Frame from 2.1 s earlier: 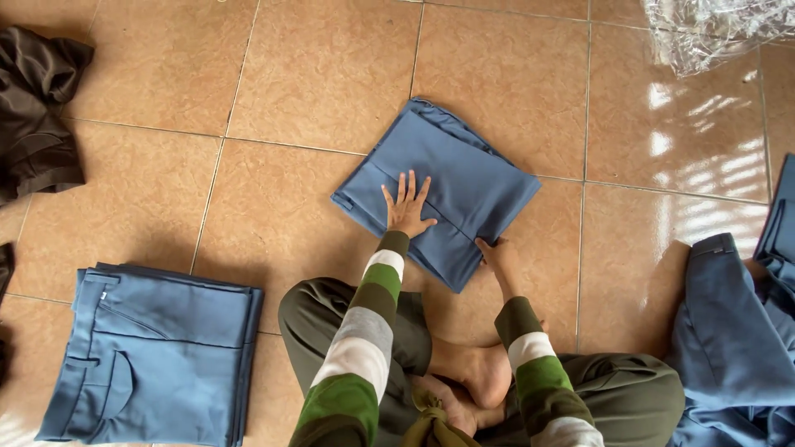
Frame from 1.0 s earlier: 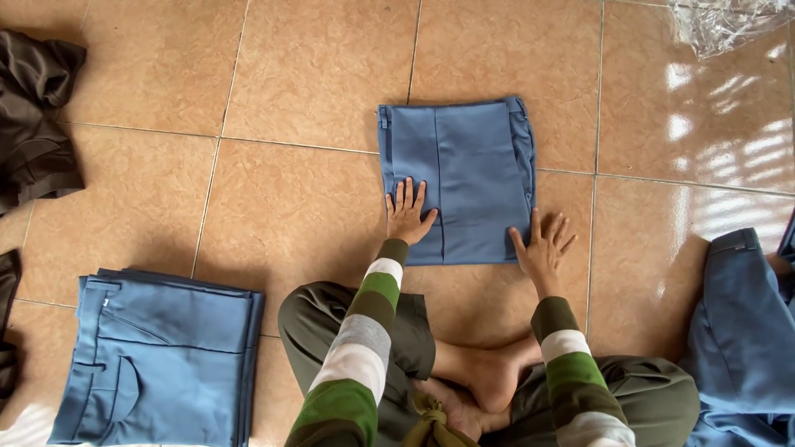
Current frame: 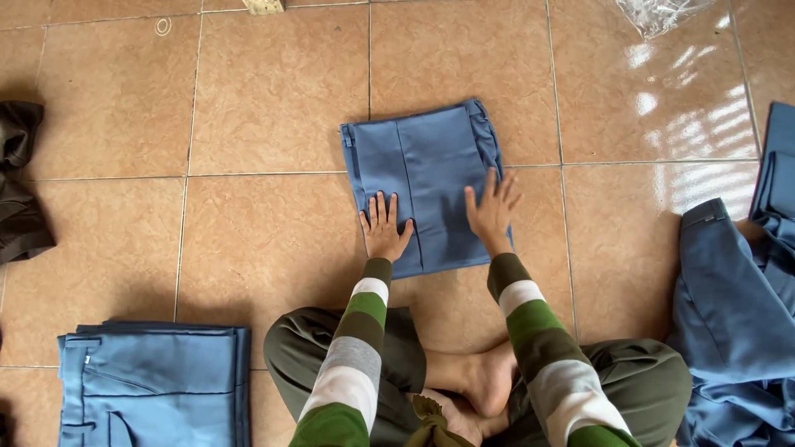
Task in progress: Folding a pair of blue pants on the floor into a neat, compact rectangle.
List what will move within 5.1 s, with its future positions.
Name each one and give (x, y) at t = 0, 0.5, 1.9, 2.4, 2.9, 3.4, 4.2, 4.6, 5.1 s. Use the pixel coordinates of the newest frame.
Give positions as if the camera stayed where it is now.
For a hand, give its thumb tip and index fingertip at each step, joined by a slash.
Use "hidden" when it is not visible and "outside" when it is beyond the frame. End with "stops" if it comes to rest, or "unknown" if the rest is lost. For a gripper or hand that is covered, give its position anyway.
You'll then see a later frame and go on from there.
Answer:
folded blue pants: (426, 189) (424, 188) (447, 197) (555, 138) (449, 193) (450, 189) (448, 185) stops
left hand: (410, 222)/(394, 194) (406, 220)/(381, 195) (416, 220)/(402, 200) (483, 214)/(490, 206) (376, 199)/(357, 190) (427, 221)/(407, 199) (436, 194)/(412, 168) (382, 177)/(344, 163) (415, 183)/(384, 156)
right hand: (466, 188)/(493, 168) (453, 203)/(461, 177) (489, 204)/(510, 195) (539, 174)/(545, 152) (390, 232)/(388, 202) (459, 226)/(479, 201) (462, 195)/(477, 169) (503, 184)/(527, 168) (484, 177)/(503, 159)

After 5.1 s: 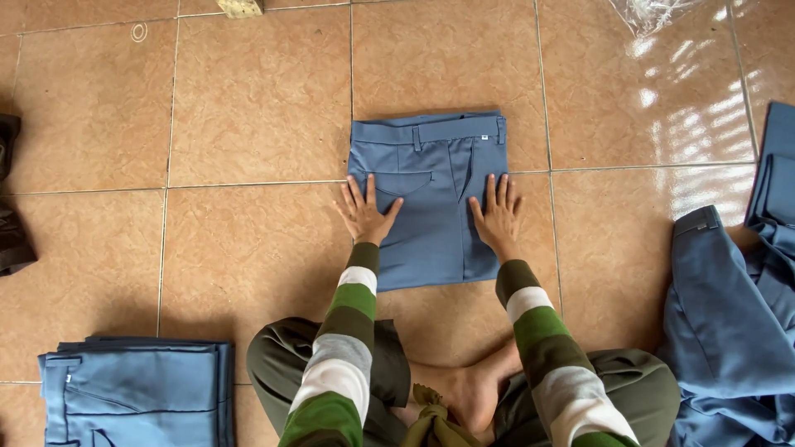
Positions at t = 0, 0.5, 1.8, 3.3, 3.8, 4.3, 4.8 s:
folded blue pants: (431, 200) (429, 204) (273, 238) (148, 435) (148, 443) outside outside
left hand: (401, 200)/(369, 173) (378, 225)/(353, 224) (211, 271)/(215, 261) outside outside outside outside
right hand: (471, 196)/(491, 176) (468, 218)/(499, 211) (315, 224)/(331, 208) (200, 368)/(206, 346) (223, 354)/(221, 324) outside/(119, 431) (158, 400)/(156, 363)

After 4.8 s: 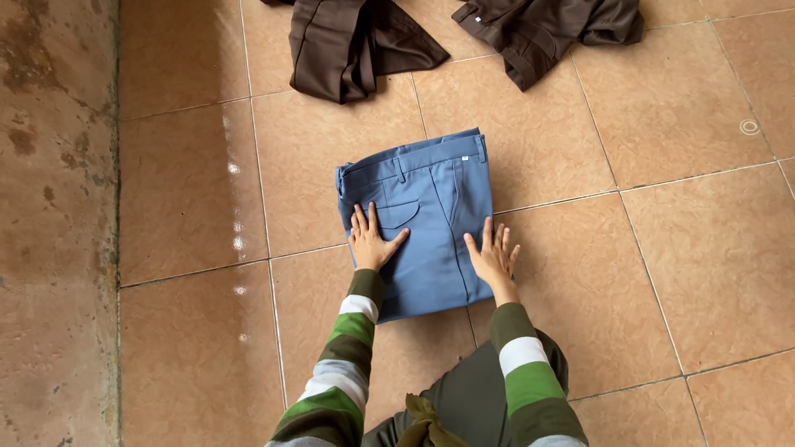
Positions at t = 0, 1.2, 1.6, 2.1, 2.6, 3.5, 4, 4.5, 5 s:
left hand: (409, 232)/(370, 202) (657, 304)/(652, 258) outside/(784, 432) outside outside outside outside outside outside
right hand: (467, 234)/(488, 218) (634, 317)/(672, 303) outside outside outside outside outside outside outside

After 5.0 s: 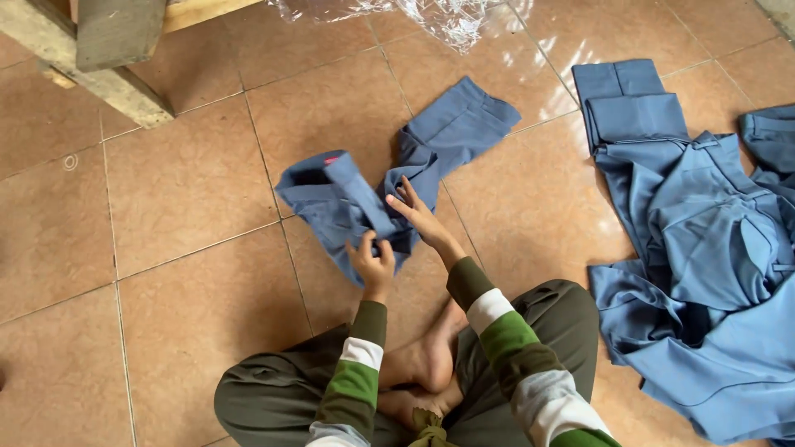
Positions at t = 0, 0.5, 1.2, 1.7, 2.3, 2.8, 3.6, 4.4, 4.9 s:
blue pants: (385, 192) (392, 210) (383, 226) (381, 232) (375, 241) (371, 237) (370, 226) (369, 227) (391, 227)
left hand: (380, 238)/(380, 233) (344, 257)/(326, 235) (317, 256)/(308, 254) (294, 207)/(294, 214) (318, 228)/(299, 225) (310, 219)/(301, 222) (331, 261)/(296, 277) (312, 256)/(276, 255) (331, 246)/(302, 231)
right hand: (387, 195)/(404, 177) (381, 215)/(387, 227) (382, 217)/(391, 207) (314, 251)/(314, 230) (327, 236)/(324, 225) (337, 244)/(337, 227) (377, 182)/(381, 193) (389, 175)/(397, 184) (323, 244)/(328, 232)

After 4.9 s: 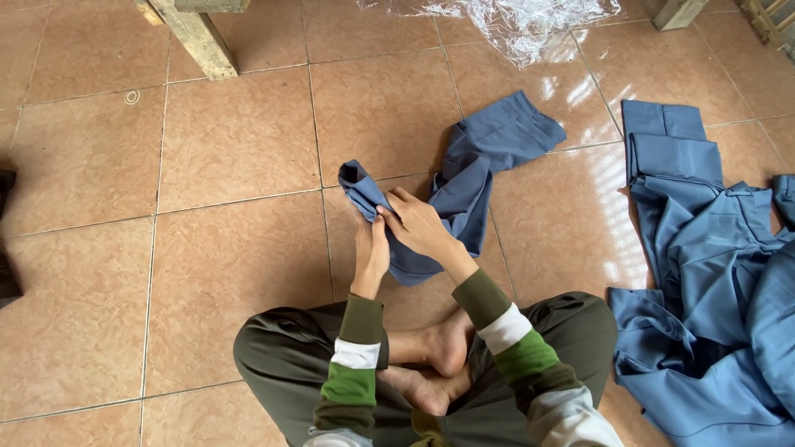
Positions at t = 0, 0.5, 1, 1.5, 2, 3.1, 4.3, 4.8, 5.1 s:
blue pants: (447, 205) (438, 212) (415, 219) (404, 204) (457, 198) (377, 207) (357, 215) (337, 219) (339, 220)
left hand: (383, 216)/(356, 200) (384, 207)/(341, 173) (390, 172)/(356, 178) (289, 140)/(286, 168) (356, 179)/(345, 172) (361, 249)/(340, 232) (318, 245)/(294, 232) (326, 240)/(301, 216) (372, 248)/(338, 234)
right hand: (381, 210)/(384, 202) (412, 204)/(412, 182) (409, 205)/(419, 195) (495, 186)/(495, 181) (541, 150)/(544, 155) (381, 263)/(384, 254) (452, 230)/(484, 201) (470, 210)/(473, 226) (467, 203)/(485, 220)

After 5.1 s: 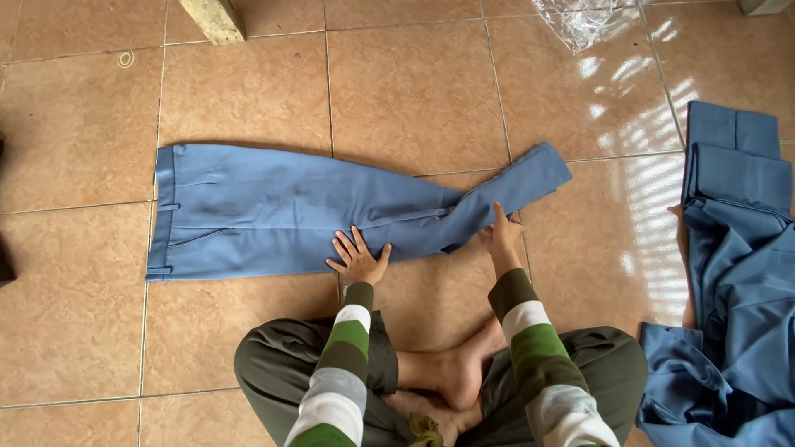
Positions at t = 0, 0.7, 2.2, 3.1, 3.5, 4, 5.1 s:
left hand: (387, 245)/(352, 227) (384, 236)/(347, 222) (384, 260)/(367, 232) (387, 253)/(375, 231) (388, 252)/(373, 229) stops
right hand: (495, 203)/(513, 220) (503, 172)/(506, 183) (551, 236)/(553, 245) (407, 199)/(412, 182) (415, 186)/(426, 167) (447, 215)/(457, 193) (496, 183)/(506, 166)

